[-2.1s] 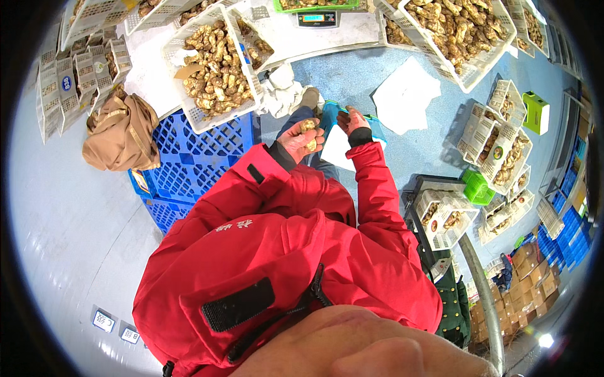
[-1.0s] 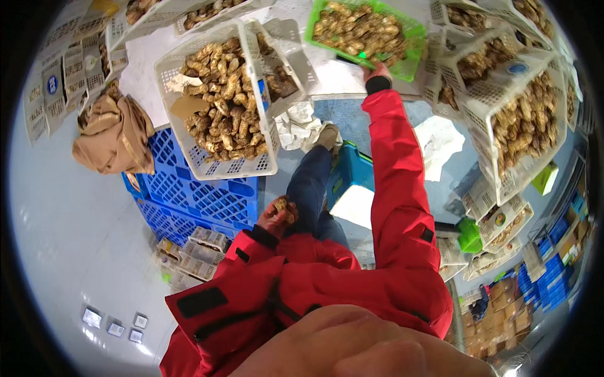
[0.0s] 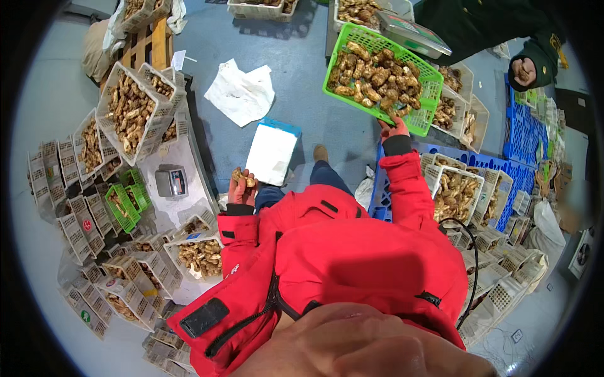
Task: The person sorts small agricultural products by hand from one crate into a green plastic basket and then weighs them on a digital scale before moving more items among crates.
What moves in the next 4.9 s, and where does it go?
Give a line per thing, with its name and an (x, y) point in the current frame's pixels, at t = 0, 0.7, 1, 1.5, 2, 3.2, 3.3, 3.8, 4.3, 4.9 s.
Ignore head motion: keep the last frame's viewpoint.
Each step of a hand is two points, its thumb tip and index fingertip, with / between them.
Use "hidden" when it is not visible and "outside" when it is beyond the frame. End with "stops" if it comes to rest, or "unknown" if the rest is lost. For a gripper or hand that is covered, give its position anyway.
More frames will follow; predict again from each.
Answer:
green plastic basket of large mushrooms: (382, 79) (501, 99) (498, 67) (489, 52) (486, 57) hidden hidden hidden hidden hidden
tan matsutake mushroom: (244, 177) (303, 127) (294, 89) (339, 54) (341, 64) (383, 59) (401, 65) (463, 73) (488, 64) (495, 55)
brown matsutake mushroom: hidden hidden hidden (352, 62) (348, 52) (389, 47) (411, 62) (473, 69) (503, 75) (517, 75)
left hand: (239, 181)/(238, 170) (297, 122)/(301, 115) (266, 80)/(295, 75) (317, 43)/(348, 43) (322, 36)/(352, 34) (377, 27)/(402, 35) (400, 36)/(423, 46) (462, 50)/(470, 60) (486, 47)/(491, 56) (497, 51)/(495, 50)
right hand: (391, 119)/(389, 115) (495, 130)/(489, 123) (499, 117)/(492, 109) (493, 116)/(487, 108) (486, 110)/(481, 105) (400, 53)/(403, 38) (424, 62)/(424, 51) (471, 86)/(479, 77) (506, 80)/(504, 73) (518, 78)/(516, 72)

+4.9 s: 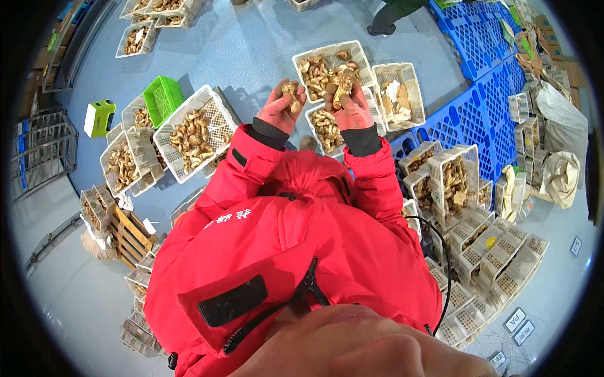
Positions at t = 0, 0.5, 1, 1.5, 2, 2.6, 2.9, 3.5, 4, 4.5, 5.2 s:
tan matsutake mushroom: (291, 97) (306, 40) outside outside outside outside (484, 24) (512, 42) (523, 51) (532, 62) (535, 59)
brown matsutake mushroom: (343, 89) (353, 25) outside outside outside (488, 47) (497, 71) (535, 89) (524, 100) hidden hidden
left hand: (285, 94)/(290, 81) (299, 35)/(305, 28) outside outside outside outside/(467, 3) (482, 18)/(485, 23) (513, 39)/(513, 44) (524, 48)/(524, 53) (531, 53)/(532, 61) (529, 47)/(529, 51)
right hand: (345, 98)/(344, 77) (354, 28)/(353, 17) outside outside outside (492, 48)/(492, 50) (498, 70)/(498, 74) (538, 94)/(537, 91) (529, 103)/(527, 101) (534, 85)/(532, 83) (538, 62)/(535, 58)

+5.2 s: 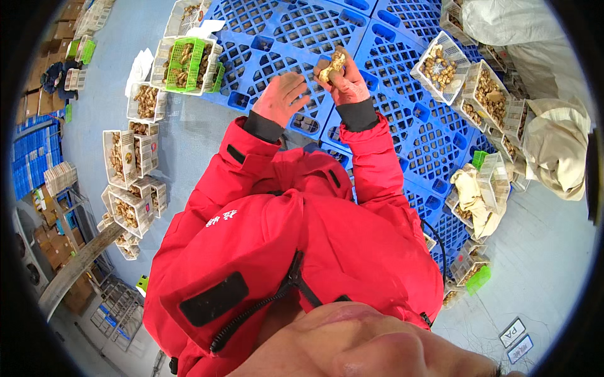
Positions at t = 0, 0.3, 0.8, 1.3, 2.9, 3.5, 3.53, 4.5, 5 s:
tan matsutake mushroom: (332, 67) (289, 72) (232, 91) (226, 91) (272, 93) (344, 110) (352, 114) (405, 200) (447, 217)
left hand: (275, 79)/(295, 74) (229, 87)/(257, 72) (215, 97)/(228, 87) (213, 97)/(225, 82) (229, 95)/(247, 92) (270, 85)/(287, 91) (276, 86)/(293, 92) (362, 120)/(363, 130) (392, 151)/(392, 159)
right hand: (338, 74)/(338, 51) (295, 76)/(297, 56) (241, 103)/(240, 81) (236, 103)/(238, 82) (274, 94)/(270, 82) (353, 105)/(353, 99) (360, 109)/(361, 103) (414, 205)/(414, 200) (450, 223)/(448, 220)

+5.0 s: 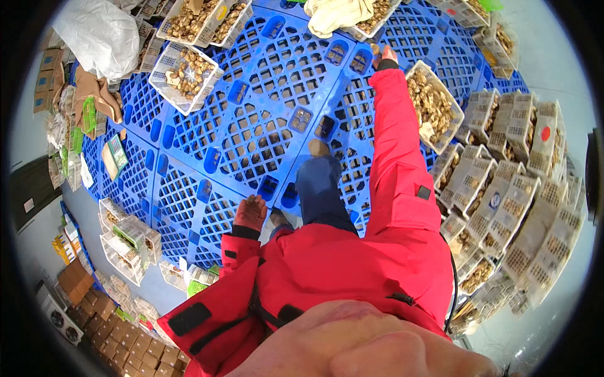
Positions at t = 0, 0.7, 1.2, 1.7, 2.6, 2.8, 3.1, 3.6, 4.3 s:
left hand: (242, 200)/(252, 197) (250, 205)/(264, 204) (217, 318)/(220, 318) (224, 335)/(218, 336) (207, 359)/(205, 359) (205, 359)/(203, 356) (195, 356)/(192, 354) (164, 342)/(163, 343) (148, 344)/(149, 344)
right hand: (386, 49)/(382, 50) (303, 119)/(301, 119) (212, 309)/(224, 315) (222, 330)/(230, 331) (211, 354)/(216, 355) (206, 357)/(210, 357) (195, 352)/(199, 352) (163, 343)/(167, 343) (149, 343)/(152, 342)

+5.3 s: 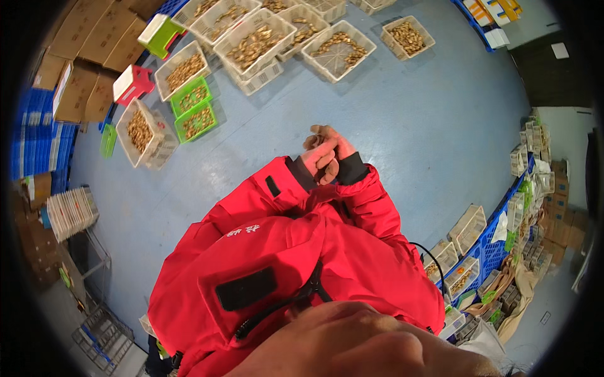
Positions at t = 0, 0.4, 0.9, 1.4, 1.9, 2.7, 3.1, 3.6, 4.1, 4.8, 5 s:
left hand: (327, 141)/(323, 162) (381, 58)/(384, 69) (382, 2)/(391, 8) (344, 6)/(348, 4) (361, 2)/(365, 0) outside outside outside outside outside outside
right hand: (327, 135)/(317, 128) (412, 48)/(401, 47) (415, 7)/(410, 8) outside/(348, 4) (319, 3)/(321, 9) outside outside outside outside outside outside

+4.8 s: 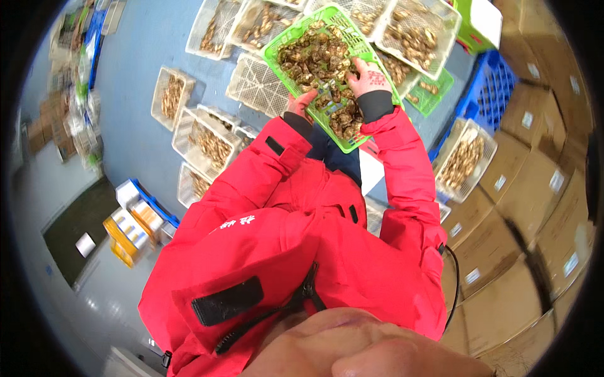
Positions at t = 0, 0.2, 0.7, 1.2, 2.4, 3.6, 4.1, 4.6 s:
green plastic basket of small mushrooms: (330, 77) (317, 76) (302, 89) (297, 84) stops
handful of small mushrooms: hidden hidden hidden hidden (289, 113) (296, 115) (297, 109) (286, 98)
left hand: (313, 92)/(318, 88) (309, 97)/(304, 95) (300, 100)/(300, 99) (286, 90)/(285, 88) (289, 110)/(289, 105) (291, 112)/(290, 108) (284, 113)/(290, 103) (288, 99)/(284, 93)
right hand: (352, 76)/(359, 60) (327, 76)/(329, 61) (311, 85)/(311, 84) (304, 83)/(302, 81) (292, 82)/(295, 78) (291, 87)/(292, 86) (292, 96)/(293, 94) (304, 90)/(304, 87)

